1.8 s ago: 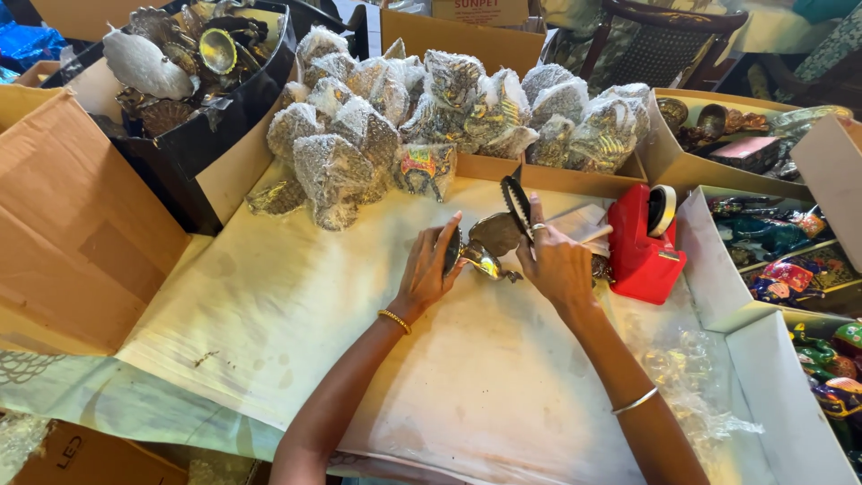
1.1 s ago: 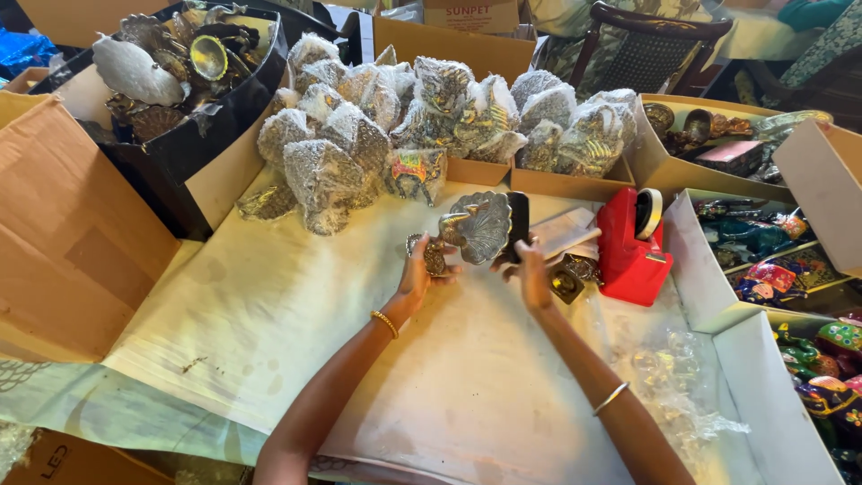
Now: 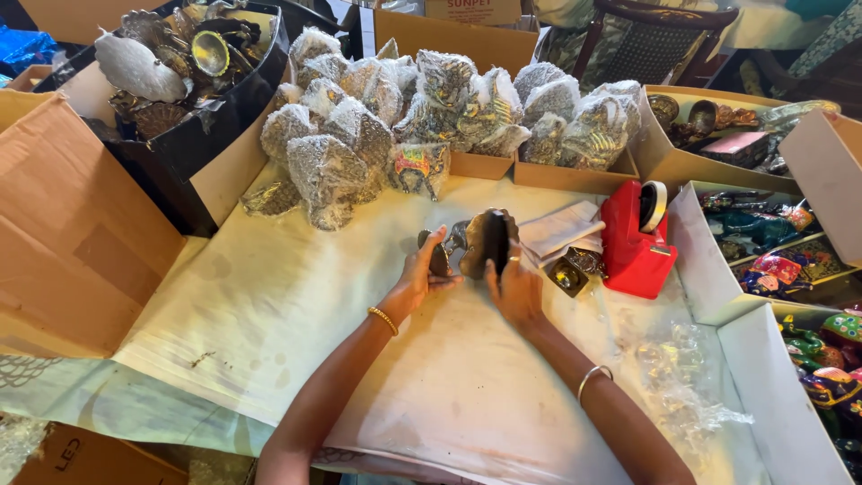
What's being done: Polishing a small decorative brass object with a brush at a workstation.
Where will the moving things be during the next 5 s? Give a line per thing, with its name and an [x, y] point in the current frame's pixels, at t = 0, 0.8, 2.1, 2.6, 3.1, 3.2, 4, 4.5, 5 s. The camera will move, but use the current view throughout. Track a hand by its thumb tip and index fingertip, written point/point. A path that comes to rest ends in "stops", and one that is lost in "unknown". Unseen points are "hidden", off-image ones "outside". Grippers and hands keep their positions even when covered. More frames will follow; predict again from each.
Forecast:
left hand: [438, 228]/[446, 262] [475, 268]/[440, 231] [457, 277]/[448, 230] stops
right hand: [494, 259]/[516, 240] [494, 262]/[512, 224] [516, 242]/[536, 210] [505, 248]/[516, 219] [503, 227]/[501, 194] [510, 234]/[512, 207] [512, 228]/[500, 195] [515, 229]/[512, 192] [524, 231]/[525, 197]

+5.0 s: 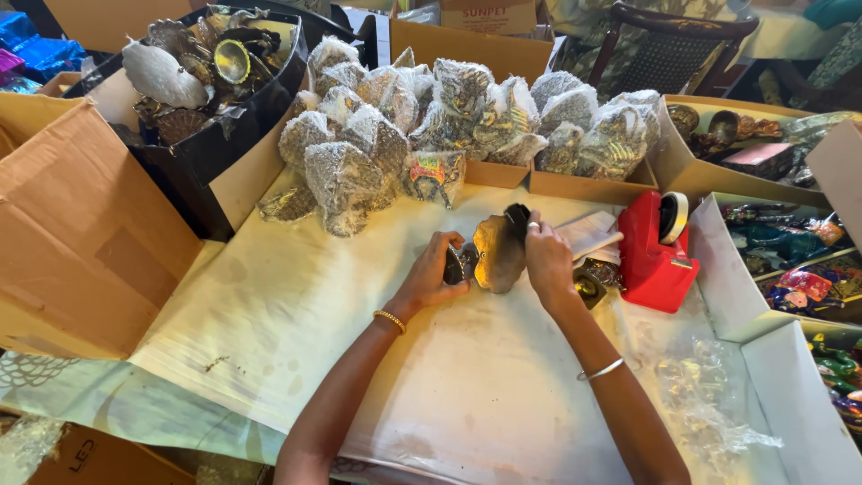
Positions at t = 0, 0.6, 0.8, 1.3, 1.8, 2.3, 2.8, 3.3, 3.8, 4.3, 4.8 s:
right hand: [538, 238]/[538, 204] [528, 242]/[529, 213] [513, 261]/[506, 227] [509, 267]/[501, 236] [526, 258]/[524, 230] [524, 252]/[517, 212] [493, 297]/[495, 277] [519, 285]/[509, 260] [512, 299]/[490, 278] [532, 288]/[518, 266] [511, 300]/[489, 279]

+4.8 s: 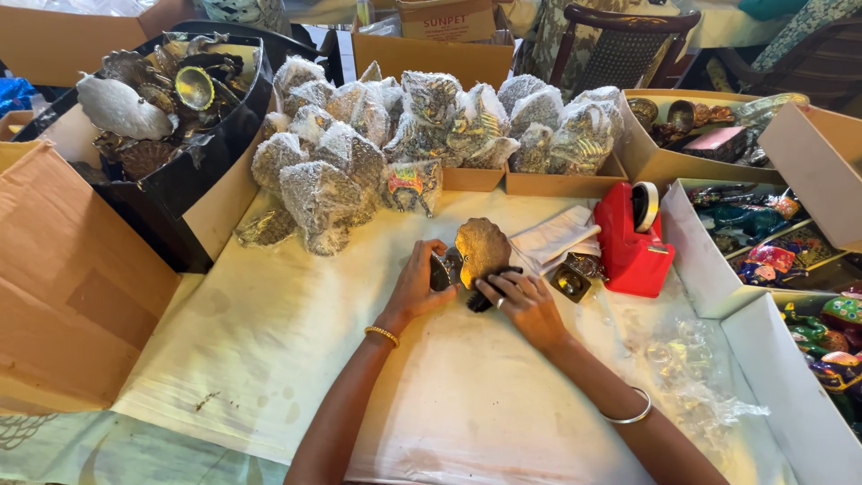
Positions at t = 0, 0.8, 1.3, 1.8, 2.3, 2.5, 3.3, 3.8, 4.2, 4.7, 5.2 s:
right hand: [504, 299]/[482, 280] [507, 297]/[487, 266] [511, 291]/[493, 275] [499, 286]/[483, 264] [495, 301]/[475, 273] [514, 280]/[491, 252] [503, 281]/[485, 263] [496, 291]/[481, 262] [502, 300]/[488, 275] [486, 248]/[494, 213] [467, 261]/[491, 218]

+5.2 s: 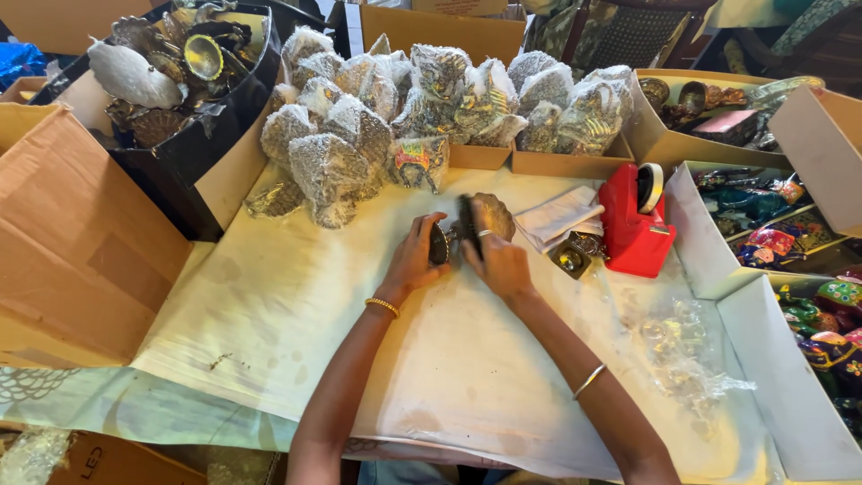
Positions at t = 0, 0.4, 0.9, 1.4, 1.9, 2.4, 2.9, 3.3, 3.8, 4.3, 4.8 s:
right hand: [472, 239]/[497, 197] [504, 223]/[532, 192] [470, 239]/[476, 216] [508, 223]/[522, 198] [524, 224]/[526, 207] [512, 205]/[524, 194] [515, 210]/[527, 202] [512, 215]/[527, 215] [516, 231]/[539, 227] [513, 227]/[534, 225] [507, 227]/[524, 219]

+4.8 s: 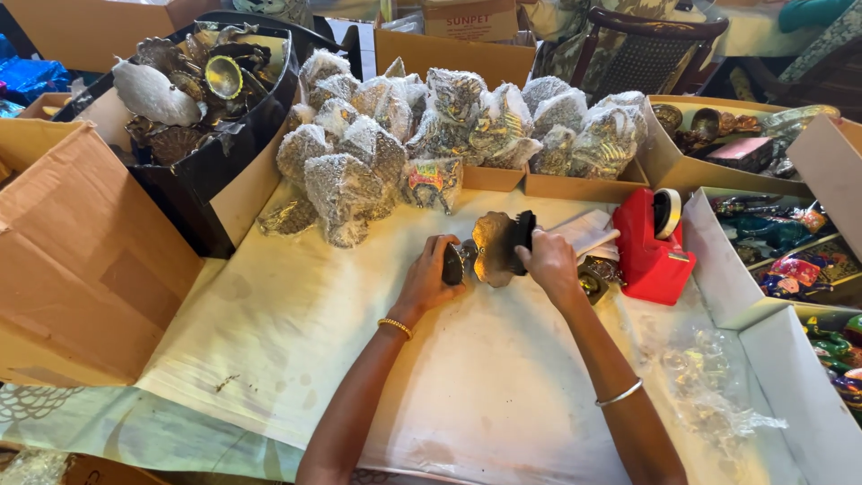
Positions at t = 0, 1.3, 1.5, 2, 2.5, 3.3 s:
right hand: [520, 247]/[538, 239] [526, 258]/[540, 266] [517, 251]/[536, 239] [517, 230]/[522, 215] [528, 230]/[513, 197] [490, 240]/[469, 212]

